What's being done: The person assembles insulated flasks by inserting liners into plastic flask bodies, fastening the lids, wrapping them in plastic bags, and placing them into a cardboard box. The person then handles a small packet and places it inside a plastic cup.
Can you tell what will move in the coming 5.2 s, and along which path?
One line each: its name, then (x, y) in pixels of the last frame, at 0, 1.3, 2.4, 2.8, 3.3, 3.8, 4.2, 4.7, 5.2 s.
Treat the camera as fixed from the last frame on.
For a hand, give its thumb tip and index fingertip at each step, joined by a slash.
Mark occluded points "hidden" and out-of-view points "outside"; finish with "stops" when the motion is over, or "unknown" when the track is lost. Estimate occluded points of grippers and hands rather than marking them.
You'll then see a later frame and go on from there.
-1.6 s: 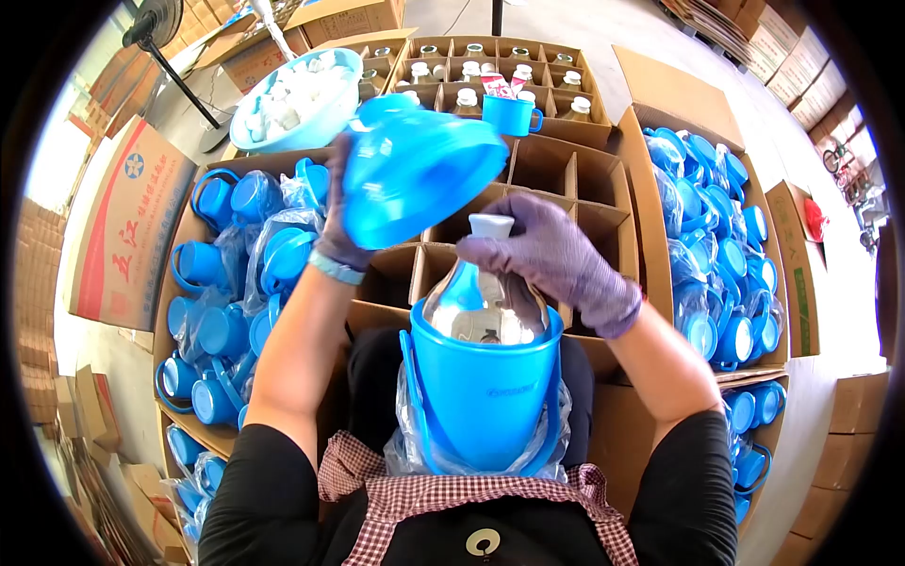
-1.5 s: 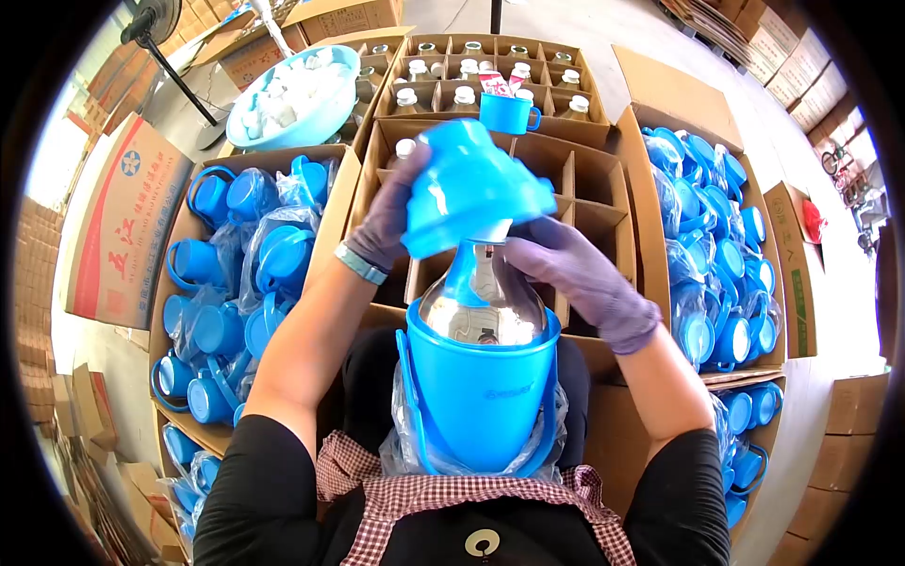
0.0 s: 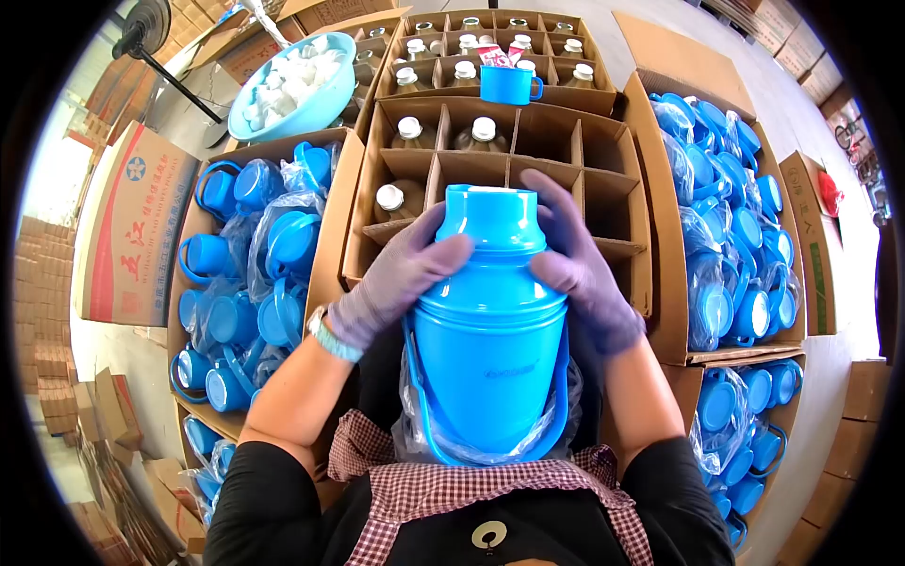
blue flask body with handle: (489, 379) outside (466, 541) (461, 551) (422, 553) (394, 456) (431, 520) (452, 463) (432, 439)
blue flask shoulder lid: (491, 255) outside (564, 492) (523, 560) outside (148, 347) (160, 455) (152, 379) (194, 359)
clear plastic bag: (484, 441) (408, 540) (432, 548) (452, 546) (396, 530) (450, 481) (457, 529) (490, 487) (456, 464)
left hand: (465, 228)/(478, 209) outside/(422, 526) outside/(445, 469) outside/(429, 465) outside/(398, 454) (199, 462)/(221, 411) (238, 439)/(271, 394) (223, 465)/(264, 411) (238, 425)/(291, 385)
right hand: (534, 263)/(527, 180) outside/(567, 558) (595, 461)/(600, 437) outside/(531, 533) outside (662, 446)/(678, 427) outside (604, 496)/(589, 440) (526, 491)/(564, 443)

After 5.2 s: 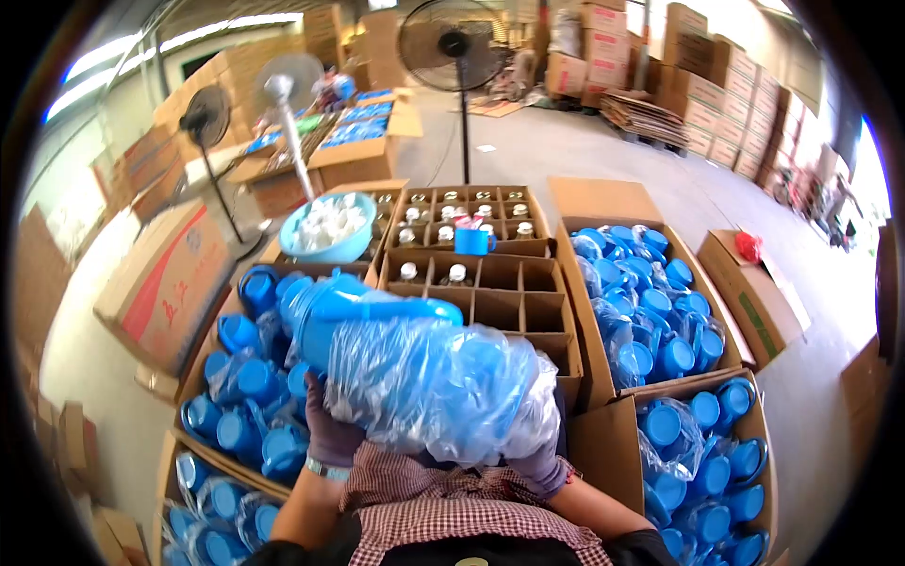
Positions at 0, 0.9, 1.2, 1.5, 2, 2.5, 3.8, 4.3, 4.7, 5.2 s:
blue flask body with handle: (431, 382) (377, 379) (292, 371) (233, 307) (249, 338) (245, 331) (279, 349) stops
blue flask shoulder lid: (311, 314) (286, 282) (312, 277) (257, 269) (219, 332) (207, 330) (274, 337) stops
clear plastic bag: (445, 393) (374, 414) (277, 392) (231, 325) (250, 334) (248, 326) hidden hidden hidden hidden
blue flask body with handle: hidden hidden hidden (293, 306) (293, 306) (293, 306) (288, 300) (299, 307) (261, 257) (422, 374)
blue flask cup cap: hidden hidden hidden (277, 282) (277, 282) (277, 282) (276, 281) (287, 284) (238, 222) (425, 231)
clear plastic bag: hidden hidden hidden hidden (300, 302) (300, 302) (276, 284) (301, 294) (257, 245) (453, 338)
left hand: (310, 371)/(353, 353) (240, 393)/(276, 366) (193, 301)/(221, 274) (215, 237)/(219, 229) (224, 304)/(223, 299) (215, 282)/(226, 280) (266, 296)/(263, 289) (294, 291)/(293, 277) (242, 252)/(240, 225) (364, 357)/(345, 227)
right hand: (491, 420)/(506, 382) (526, 360)/(518, 338) (359, 367)/(369, 302) (263, 322)/(270, 274) (279, 324)/(280, 322) (313, 343)/(315, 342) (283, 272)/(278, 266) (305, 323)/(309, 318) (259, 235)/(257, 225) (425, 191)/(404, 184)

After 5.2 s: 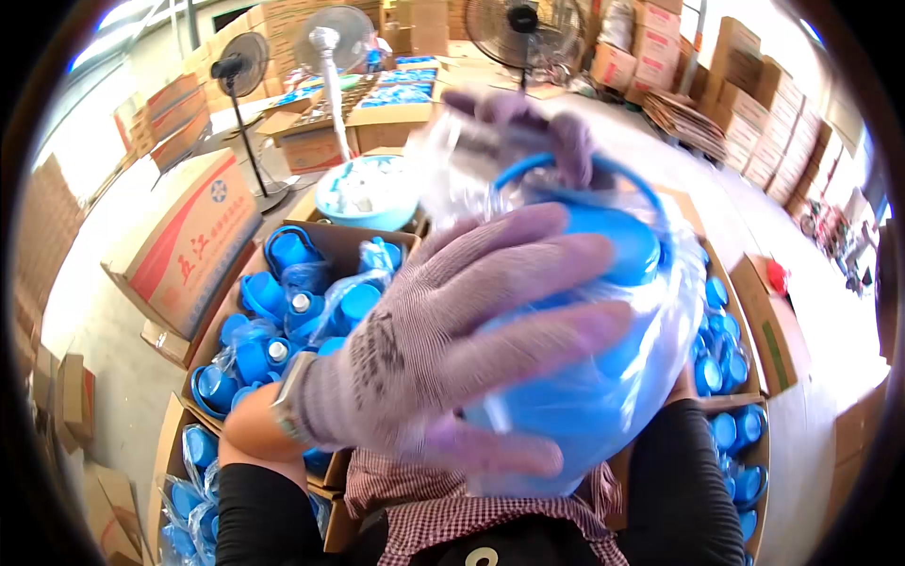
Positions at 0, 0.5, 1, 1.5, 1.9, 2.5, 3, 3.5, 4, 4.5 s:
blue flask body with handle: (552, 403) (621, 452) (578, 452) (527, 453) (520, 420) (507, 399) (486, 369) (495, 356) (503, 342) (527, 332)
blue flask shoulder lid: (580, 318) (669, 400) (618, 389) (541, 375) (538, 350) (506, 344) (500, 314) (506, 294) (509, 291) (524, 285)
blue flask cup cap: (601, 248) (712, 346) (670, 347) (562, 316) (549, 300) (512, 282) (491, 265) (298, 266) (314, 289) (314, 289)
clear plastic bag: (580, 361) (658, 402) (592, 442) (522, 461) (516, 457) (505, 445) (479, 410) (486, 405) (501, 408) (503, 422)
left hand: (530, 401)/(561, 238) (591, 455)/(592, 336) (548, 466)/(538, 376) (420, 382)/(429, 328) (526, 357)/(491, 272) (466, 280)/(533, 221) (504, 268)/(519, 254) (312, 260)/(289, 242) (449, 280)/(459, 275) (491, 293)/(489, 286)
right hand: (561, 184)/(531, 168) (720, 343)/(728, 295) (659, 423)/(699, 368) (612, 367)/(568, 338) (571, 415)/(562, 389) (540, 371)/(554, 319) (532, 330)/(544, 300) (543, 310)/(554, 296) (545, 323)/(546, 295) (568, 320)/(556, 299)

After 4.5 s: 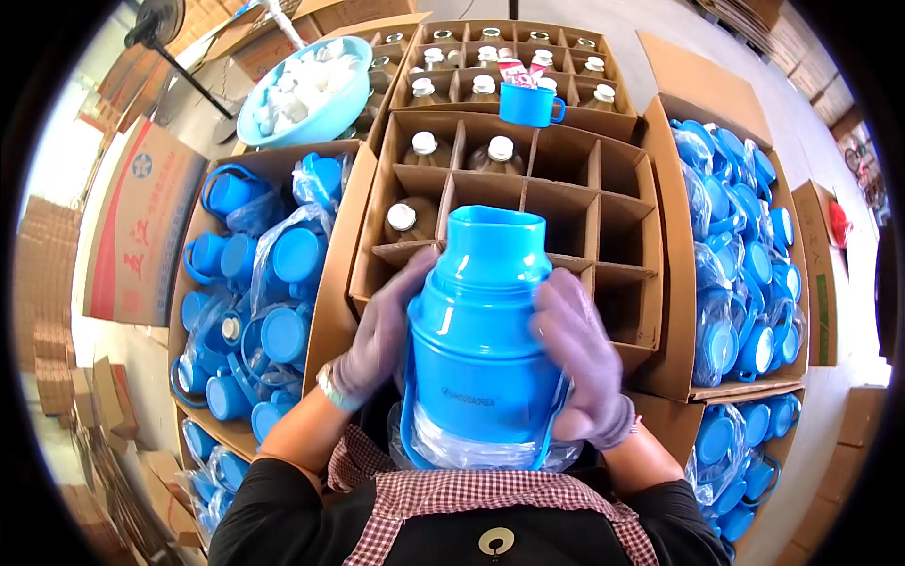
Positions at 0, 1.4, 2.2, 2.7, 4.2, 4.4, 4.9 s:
blue flask shoulder lid: (488, 269) (483, 268) (475, 265) (362, 201) (277, 261) (298, 300) (445, 172)
silver glass liner with white stopper: hidden hidden hidden hidden (470, 115) (488, 169) (472, 314)
left hand: (405, 314)/(431, 257) (388, 362)/(420, 276) (418, 230)/(462, 222) (286, 183)/(312, 127) (239, 212)/(312, 143) (257, 250)/(324, 176) (359, 123)/(445, 117)
right hand: (568, 369)/(558, 289) (580, 339)/(577, 256) (500, 429)/(518, 282) (429, 143)/(399, 119) outside outside (476, 267)/(490, 226)

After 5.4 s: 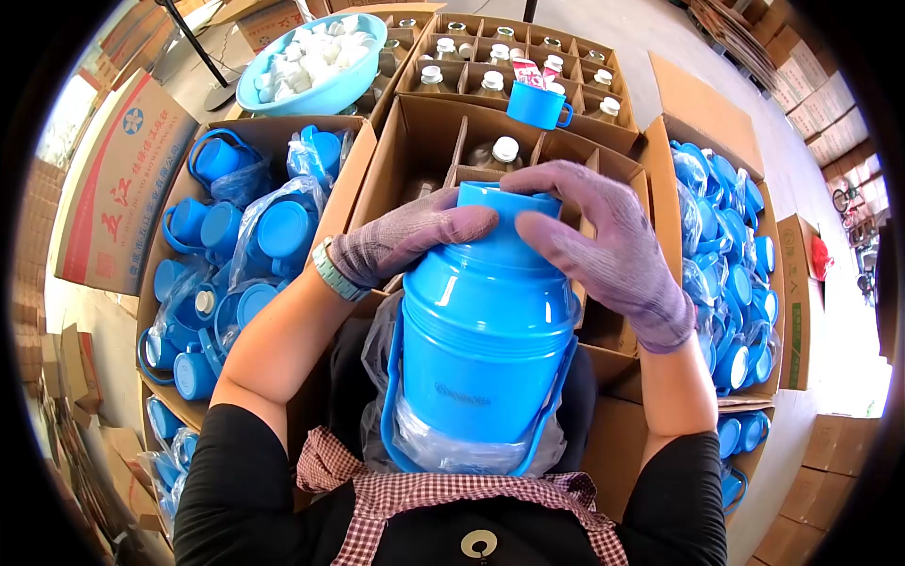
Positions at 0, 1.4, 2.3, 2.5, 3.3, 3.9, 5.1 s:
blue flask body with handle: (478, 389) outside outside outside outside outside (365, 475)
blue flask shoulder lid: (498, 262) outside outside outside outside outside (150, 304)
clear plastic bag: (460, 441) (458, 520) (443, 547) (407, 544) (364, 536) (429, 474) (381, 425)
left hand: (490, 214)/(527, 204) (495, 317)/(503, 188) outside/(451, 553) outside/(442, 565) outside/(412, 514) (412, 521)/(427, 433) (179, 420)/(206, 378)
right hand: (526, 219)/(520, 187) outside outside outside outside outside (620, 460)/(629, 448)

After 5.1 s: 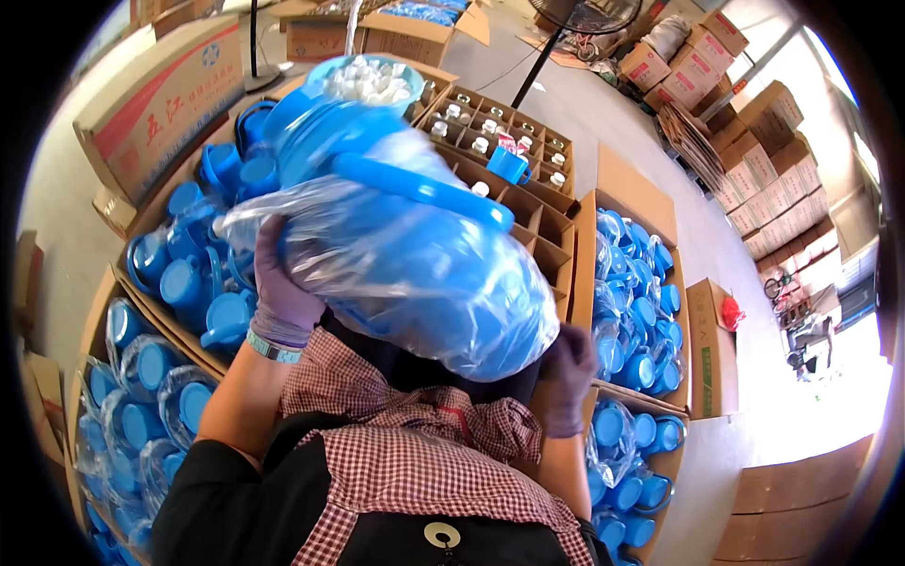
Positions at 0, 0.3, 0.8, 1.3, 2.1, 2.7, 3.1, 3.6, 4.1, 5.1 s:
blue flask body with handle: (424, 269) (426, 295) (458, 288) (451, 298) (424, 284) (283, 95) (288, 137) (303, 159) stops
blue flask shoulder lid: (318, 141) (313, 193) (361, 170) (379, 175) (435, 173) (341, 68) (310, 109) (304, 148) stops
clear plastic bag: (410, 283) (436, 305) (453, 305) (437, 319) (364, 293) (271, 82) (271, 127) (278, 153) hidden hidden
left hand: (274, 223)/(317, 205) (284, 265)/(329, 246) (311, 244)/(361, 224) (283, 255)/(333, 228) (273, 247)/(304, 217) (287, 58)/(289, 47) (274, 108)/(280, 105) (272, 139)/(266, 129) (281, 168)/(277, 163) (306, 179)/(320, 156)
right hand: (557, 336)/(562, 324) (518, 345)/(541, 327) (534, 352)/(510, 337) (526, 361)/(508, 345) (523, 317)/(524, 290) (327, 107)/(339, 74) (311, 109)/(323, 95) (327, 105)/(314, 116) (381, 186)/(377, 189) (408, 203)/(404, 195)

